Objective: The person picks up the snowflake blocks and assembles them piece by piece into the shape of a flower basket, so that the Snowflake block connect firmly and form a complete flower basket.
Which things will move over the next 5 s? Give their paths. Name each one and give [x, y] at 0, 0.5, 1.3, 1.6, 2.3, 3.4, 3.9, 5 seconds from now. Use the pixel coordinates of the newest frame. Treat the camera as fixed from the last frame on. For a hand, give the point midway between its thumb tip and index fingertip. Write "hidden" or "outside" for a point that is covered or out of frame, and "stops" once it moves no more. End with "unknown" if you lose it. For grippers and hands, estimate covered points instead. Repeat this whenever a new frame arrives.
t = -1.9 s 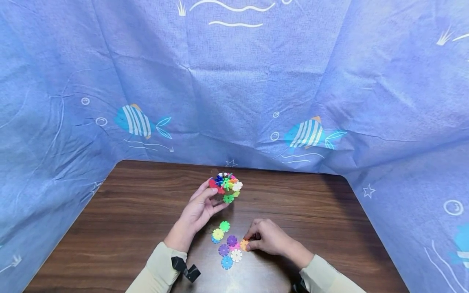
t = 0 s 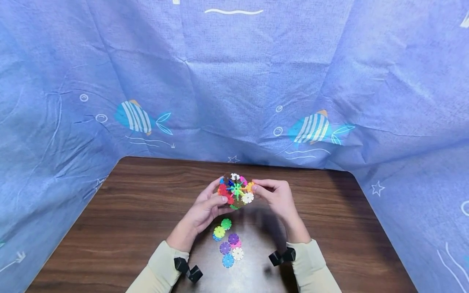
multicolored snowflake block basket: [235, 190] [235, 192] [233, 193] [233, 193] [235, 195] [233, 193] [233, 191] [212, 178]
orange snowflake block: [250, 186] [249, 187] [246, 186] [246, 187] [247, 188] [246, 188] [246, 188] [225, 176]
left hand: [227, 188] [228, 189] [227, 186] [227, 187] [229, 187] [221, 186] [222, 184] [203, 177]
right hand: [253, 186] [252, 187] [249, 186] [249, 187] [249, 187] [248, 188] [247, 190] [225, 226]

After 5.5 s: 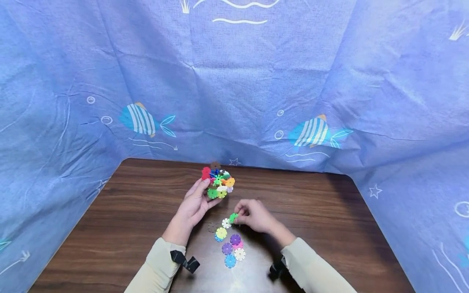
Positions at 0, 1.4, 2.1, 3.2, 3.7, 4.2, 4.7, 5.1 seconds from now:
multicolored snowflake block basket: [218, 181] [236, 193] [235, 193] [219, 180] [209, 177] [213, 178] [227, 186] [237, 192]
orange snowflake block: [230, 182] [248, 200] [246, 197] [227, 184] [218, 180] [221, 182] [233, 194] [243, 203]
green snowflake block: [234, 218] [250, 190] [246, 188] [231, 177] [222, 173] [225, 174] [239, 187] [249, 196]
white snowflake block: [226, 223] [226, 223] [226, 223] [226, 223] [226, 223] [228, 222] [250, 185] [252, 184]
left hand: [209, 178] [228, 187] [226, 186] [210, 180] [201, 175] [203, 177] [218, 184] [227, 190]
right hand: [234, 220] [252, 187] [249, 187] [242, 194] [227, 221] [230, 224] [253, 187] [255, 183]

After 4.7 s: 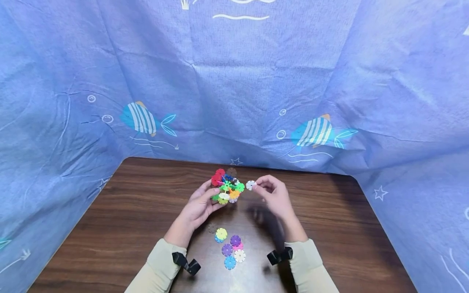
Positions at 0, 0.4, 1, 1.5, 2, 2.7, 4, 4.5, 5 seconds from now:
multicolored snowflake block basket: [228, 186] [240, 191] [242, 194] [239, 189] [249, 193] [258, 200] [252, 208] stops
orange snowflake block: [234, 195] [244, 204] [245, 207] [245, 198] [252, 200] [260, 202] [262, 205] stops
green snowflake block: [240, 187] [250, 197] [251, 200] [249, 191] [257, 192] [263, 194] [265, 198] stops
white snowflake block: [251, 186] [253, 185] [250, 190] [248, 181] [255, 184] [261, 186] [261, 191] stops
left hand: [218, 185] [228, 191] [230, 192] [227, 187] [234, 190] [239, 192] [221, 207] [218, 230] [219, 232]
right hand: [254, 187] [256, 183] [252, 186] [254, 188] [256, 194] [263, 194] [272, 197] [251, 231] [241, 253]

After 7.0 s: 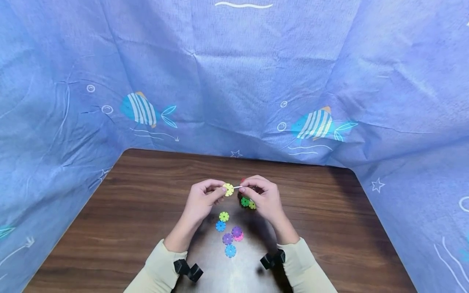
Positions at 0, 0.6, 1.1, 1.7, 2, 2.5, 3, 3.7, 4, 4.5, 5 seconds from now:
yellow snowflake block: [228, 190] [229, 191] [228, 191] [212, 181] [212, 182] [217, 185] [221, 189] [226, 191] [217, 207] [211, 203] [215, 207]
white snowflake block: [237, 187] [238, 189] [236, 189] [220, 179] [220, 180] [225, 183] [229, 188] [233, 189] [225, 201] [218, 198] [221, 200]
yellow snowflake block: [224, 216] [224, 216] [224, 216] [224, 216] [223, 218] [239, 185] [239, 184] [240, 185] [232, 194] [225, 191] [227, 194]
left hand: [225, 189] [226, 191] [225, 190] [209, 180] [209, 181] [215, 184] [220, 187] [224, 190] [227, 194] [220, 190] [222, 194]
right hand: [240, 189] [240, 189] [237, 189] [224, 218] [223, 221] [240, 188] [241, 186] [241, 188] [233, 196] [240, 233] [240, 234]

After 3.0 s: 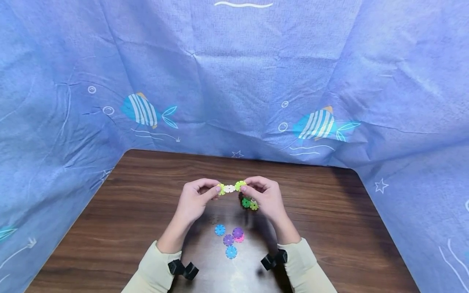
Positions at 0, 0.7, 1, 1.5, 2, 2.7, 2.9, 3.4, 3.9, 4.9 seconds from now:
yellow snowflake block: [221, 190] [226, 192] [217, 208] [212, 204] [215, 208] [214, 206] [215, 207] [218, 211] [211, 202] [211, 206]
white snowflake block: [229, 189] [233, 190] [226, 202] [218, 199] [221, 201] [220, 200] [220, 199] [224, 202] [217, 197] [217, 198]
yellow snowflake block: [240, 186] [241, 186] [232, 195] [225, 192] [227, 196] [225, 192] [226, 192] [229, 195] [224, 192] [221, 192]
dark purple snowflake block: [237, 233] [237, 233] [237, 233] [237, 233] [237, 232] [236, 190] [236, 191] [238, 193] [233, 193] [231, 191]
left hand: [220, 188] [225, 191] [228, 195] [220, 191] [223, 195] [221, 192] [222, 192] [227, 195] [222, 191] [220, 189]
right hand: [242, 187] [242, 189] [234, 197] [241, 234] [241, 235] [239, 193] [239, 194] [240, 195] [238, 201] [239, 238]

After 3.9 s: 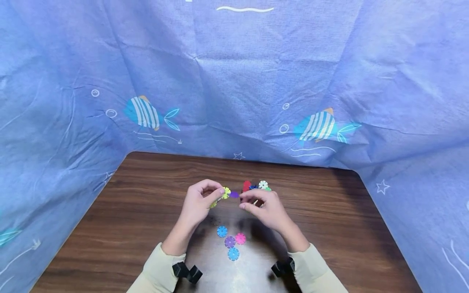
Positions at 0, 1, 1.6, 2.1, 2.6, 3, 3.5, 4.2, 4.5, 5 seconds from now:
yellow snowflake block: [213, 203] [213, 207] [212, 203] [214, 203] [216, 206] [212, 202] [216, 204] [224, 209] [229, 215] [232, 220]
white snowflake block: [219, 199] [219, 199] [218, 198] [218, 198] [220, 200] [214, 195] [216, 196] [221, 202] [226, 207] [230, 211]
yellow snowflake block: [226, 193] [224, 193] [223, 192] [224, 191] [226, 193] [218, 187] [217, 189] [220, 194] [225, 198] [230, 202]
dark purple snowflake block: [234, 195] [233, 192] [231, 192] [232, 190] [234, 192] [225, 185] [221, 184] [224, 187] [231, 191] [235, 195]
pink snowflake block: [240, 238] [240, 236] [239, 221] [243, 189] [242, 190] [233, 181] [228, 177] [229, 179] [235, 184] [240, 189]
blue snowflake block: [222, 231] [222, 231] [222, 231] [222, 231] [222, 231] [222, 231] [221, 232] [238, 200] [247, 186] [249, 189]
left hand: [224, 192] [222, 190] [221, 189] [222, 188] [225, 189] [217, 184] [215, 185] [220, 188] [226, 191] [231, 196]
right hand: [239, 203] [241, 239] [238, 222] [245, 188] [243, 190] [235, 203] [219, 231] [237, 202] [250, 187] [250, 190]

